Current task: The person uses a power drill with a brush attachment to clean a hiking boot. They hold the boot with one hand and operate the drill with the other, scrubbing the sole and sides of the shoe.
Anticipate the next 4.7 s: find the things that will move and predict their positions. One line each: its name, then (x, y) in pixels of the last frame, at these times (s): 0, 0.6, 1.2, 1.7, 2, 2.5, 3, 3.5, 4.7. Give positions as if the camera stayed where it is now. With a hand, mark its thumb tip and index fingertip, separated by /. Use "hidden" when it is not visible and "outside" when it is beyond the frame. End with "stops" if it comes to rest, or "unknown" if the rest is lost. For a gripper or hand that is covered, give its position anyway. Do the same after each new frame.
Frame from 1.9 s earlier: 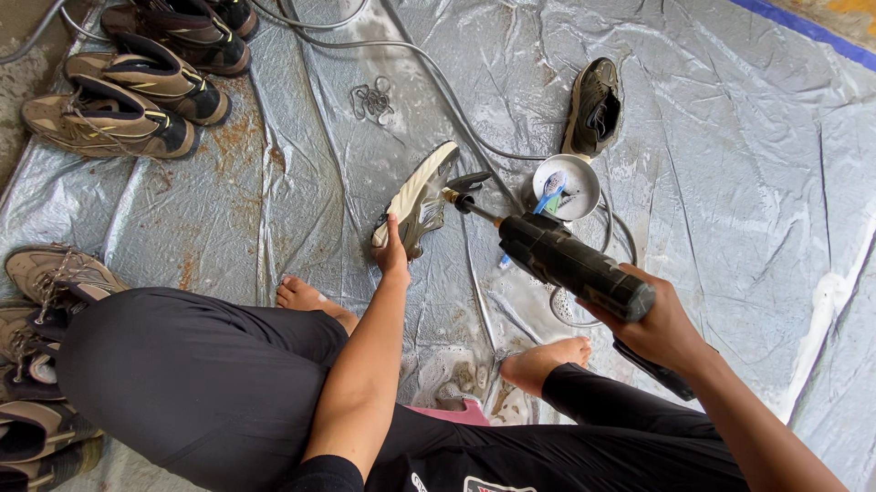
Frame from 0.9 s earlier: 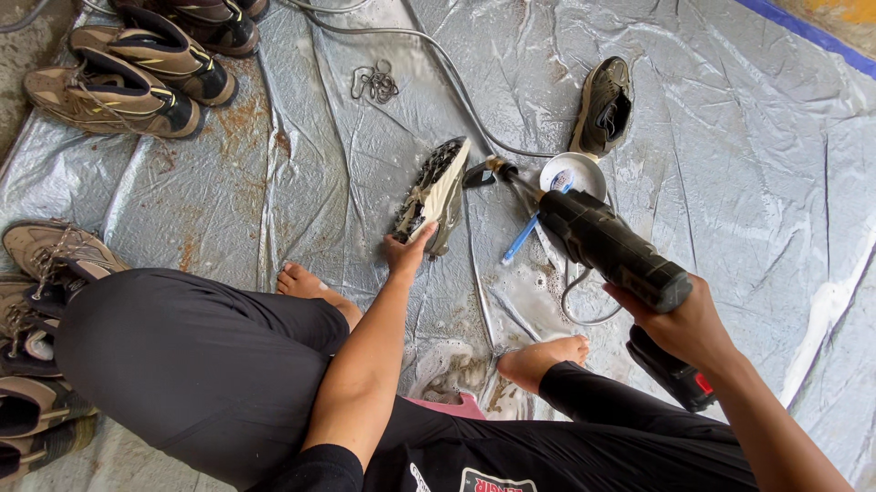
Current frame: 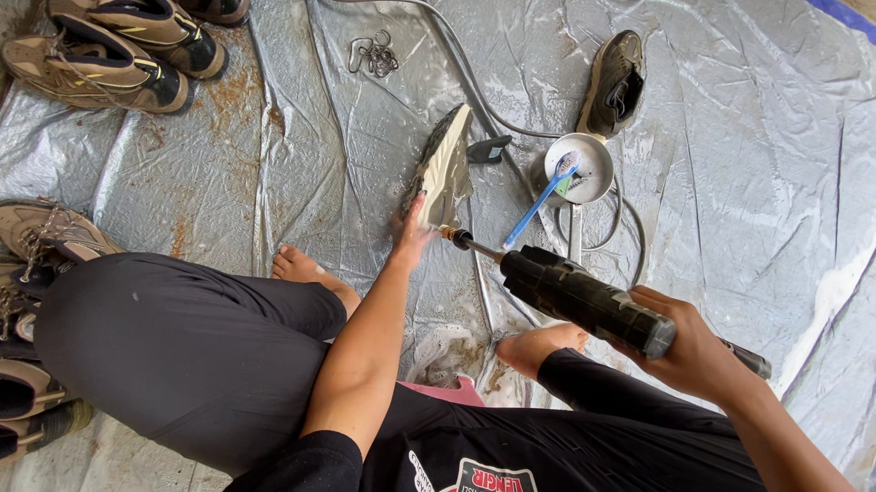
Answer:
olive hiking shoe with cream sole: (442, 167) (442, 158) (410, 161) (413, 153) (422, 157) (421, 156) (424, 163) (421, 162) (428, 158)
black cordless drill-style spray gun: (582, 299) (589, 305) (593, 293) (542, 260) (539, 253) (505, 228) (507, 224) (498, 238) (517, 251)
left hand: (437, 227)/(418, 194) (408, 185)/(412, 193) (385, 209)/(393, 234) (419, 207)/(393, 192) (433, 212)/(406, 194) (447, 204)/(403, 195) (450, 219)/(405, 193) (447, 219)/(403, 192) (448, 225)/(409, 180)
right hand: (609, 341)/(623, 337) (613, 347)/(629, 345) (614, 336)/(633, 338) (569, 308)/(586, 293) (572, 302)/(578, 284) (543, 278)/(538, 249) (549, 270)/(541, 244) (548, 279)/(535, 257) (562, 295)/(552, 269)

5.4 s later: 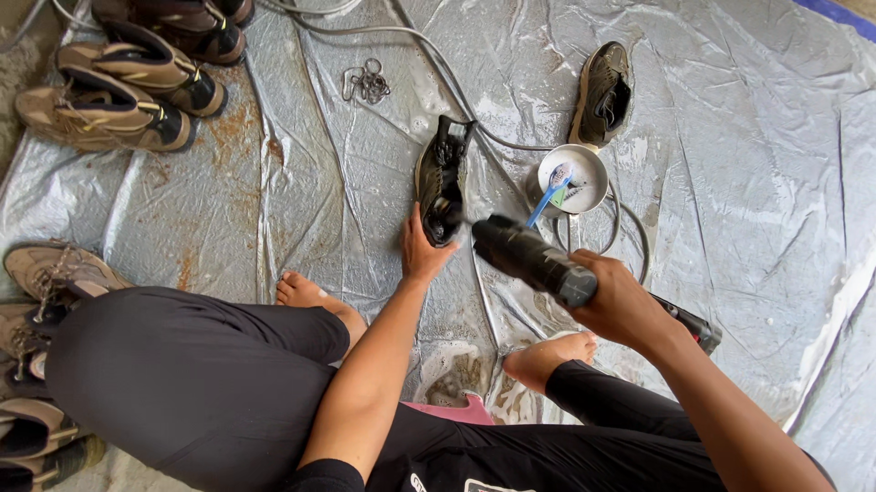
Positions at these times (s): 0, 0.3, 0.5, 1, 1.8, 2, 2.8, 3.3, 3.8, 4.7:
olive hiking shoe with cream sole: (442, 186) (444, 182) (445, 183) (445, 185) (442, 186) (442, 184) (486, 220) (466, 187) (431, 172) (431, 175)
black cordless drill-style spray gun: (534, 261) (532, 250) (524, 266) (532, 261) (535, 267) (557, 257) (675, 241) (660, 255) (548, 313) (545, 309)
left hand: (454, 245)/(417, 201) (464, 238)/(418, 203) (460, 241)/(418, 203) (464, 248)/(414, 206) (461, 248)/(414, 213) (458, 242)/(414, 212) (433, 230)/(470, 244) (413, 214)/(459, 218) (386, 186)/(419, 184) (386, 192)/(415, 191)
right hand: (565, 301)/(561, 283) (576, 299)/(565, 270) (572, 309)/(555, 284) (579, 309)/(565, 282) (584, 318)/(567, 292) (581, 299)/(574, 280) (660, 284)/(677, 294) (649, 301)/(667, 297) (573, 366)/(590, 367) (580, 364)/(593, 367)

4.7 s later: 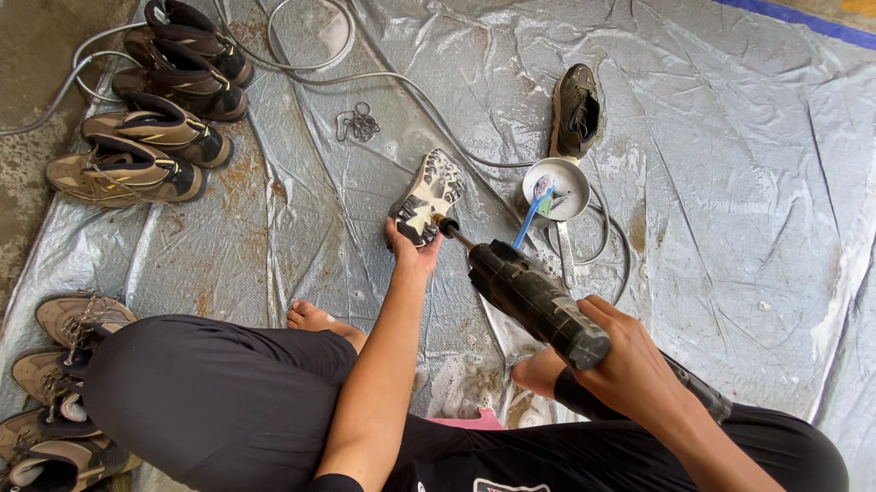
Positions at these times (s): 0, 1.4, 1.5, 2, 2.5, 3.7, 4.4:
black cordless drill-style spray gun: (537, 302) (521, 238) (522, 236) (530, 225) (549, 239) (542, 307) (577, 304)
left hand: (385, 219)/(412, 216) (392, 231)/(416, 231) (392, 231)/(416, 231) (392, 234)/(417, 235) (391, 232)/(415, 232) (392, 232)/(411, 244) (434, 227)/(408, 234)
right hand: (574, 350)/(586, 350) (539, 283)/(552, 272) (539, 278)/(551, 268) (541, 262)/(556, 254) (566, 278)/(580, 269) (576, 345)/(587, 346) (605, 346)/(609, 351)

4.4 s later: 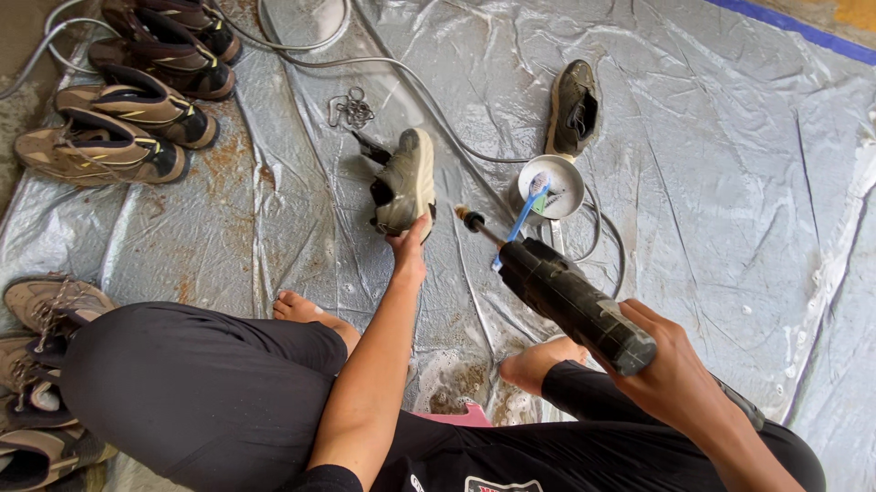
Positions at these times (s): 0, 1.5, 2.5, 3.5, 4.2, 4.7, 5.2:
olive hiking shoe with cream sole: (404, 184) (459, 210) (462, 218) (423, 211) stops
black cordless drill-style spray gun: (572, 303) (549, 263) (545, 337) (558, 287) (572, 264) (579, 267) (572, 285)
left hand: (427, 217)/(399, 224) (436, 232)/(422, 241) (436, 240)/(435, 261) (387, 234)/(388, 249) (443, 160)/(427, 152) (426, 170)/(432, 173) (438, 201)/(419, 192)
right hand: (598, 347)/(602, 353) (564, 307)/(583, 301) (585, 378)/(589, 377) (578, 324)/(590, 331) (584, 301)/(607, 307) (592, 305)/(607, 303) (591, 321)/(605, 327)

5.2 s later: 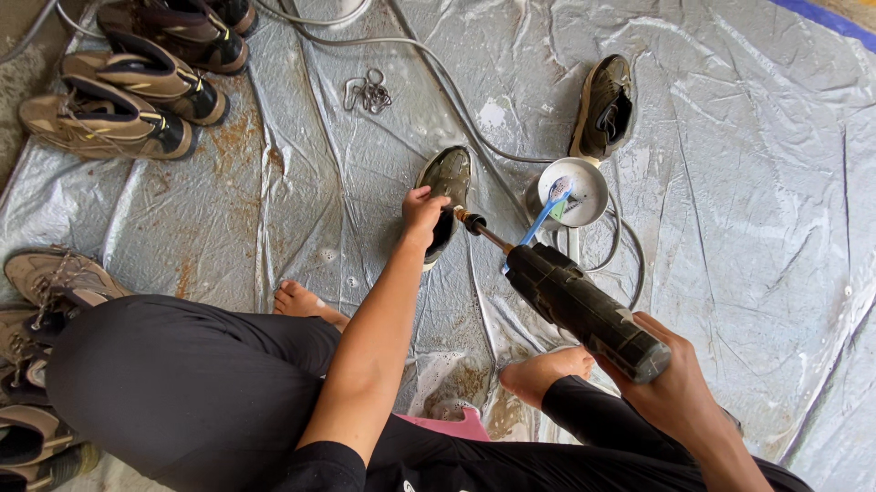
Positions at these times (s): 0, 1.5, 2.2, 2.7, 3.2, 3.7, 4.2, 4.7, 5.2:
black cordless drill-style spray gun: (583, 310) (607, 312) (601, 320) (597, 309) (606, 313) (616, 310) (588, 307) (583, 307) (588, 300)
left hand: (449, 199)/(430, 188) (460, 215)/(451, 210) (446, 214)/(434, 204) (455, 215)/(441, 208) (452, 210)/(442, 174) (438, 159)/(437, 168) (423, 166)/(430, 177) (421, 166)/(428, 177) (421, 169)/(424, 166)
right hand: (600, 351)/(615, 359) (624, 355)/(641, 350) (620, 364)/(634, 362) (615, 354)/(638, 359) (620, 358)/(632, 350) (624, 359)/(640, 357) (596, 352)/(604, 344) (593, 350)/(602, 351) (588, 345)/(600, 339)

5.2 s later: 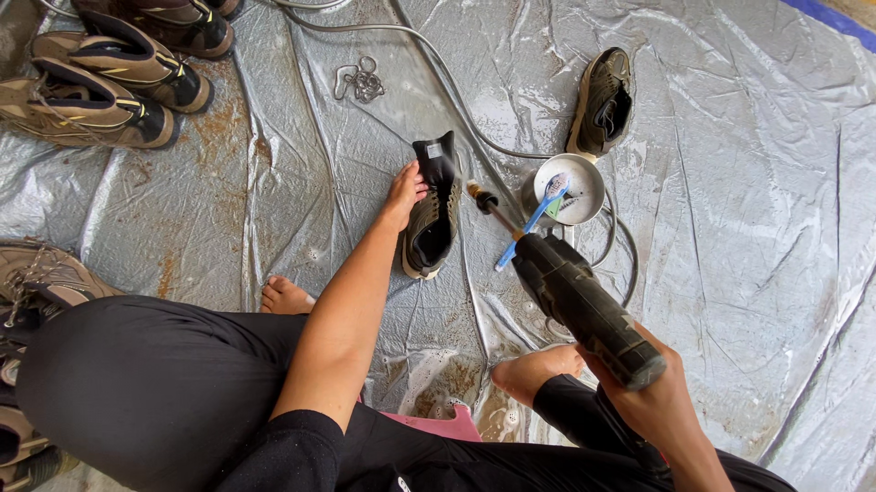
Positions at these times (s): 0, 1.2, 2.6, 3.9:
black cordless drill-style spray gun: (584, 307) (567, 319) (584, 311) (590, 341)
left hand: (414, 164)/(417, 161) (415, 158)/(424, 175) (415, 161)/(426, 167) (433, 214)/(431, 210)
right hand: (584, 355)/(596, 348) (571, 362)/(585, 354) (580, 359)/(593, 356) (598, 392)/(615, 386)

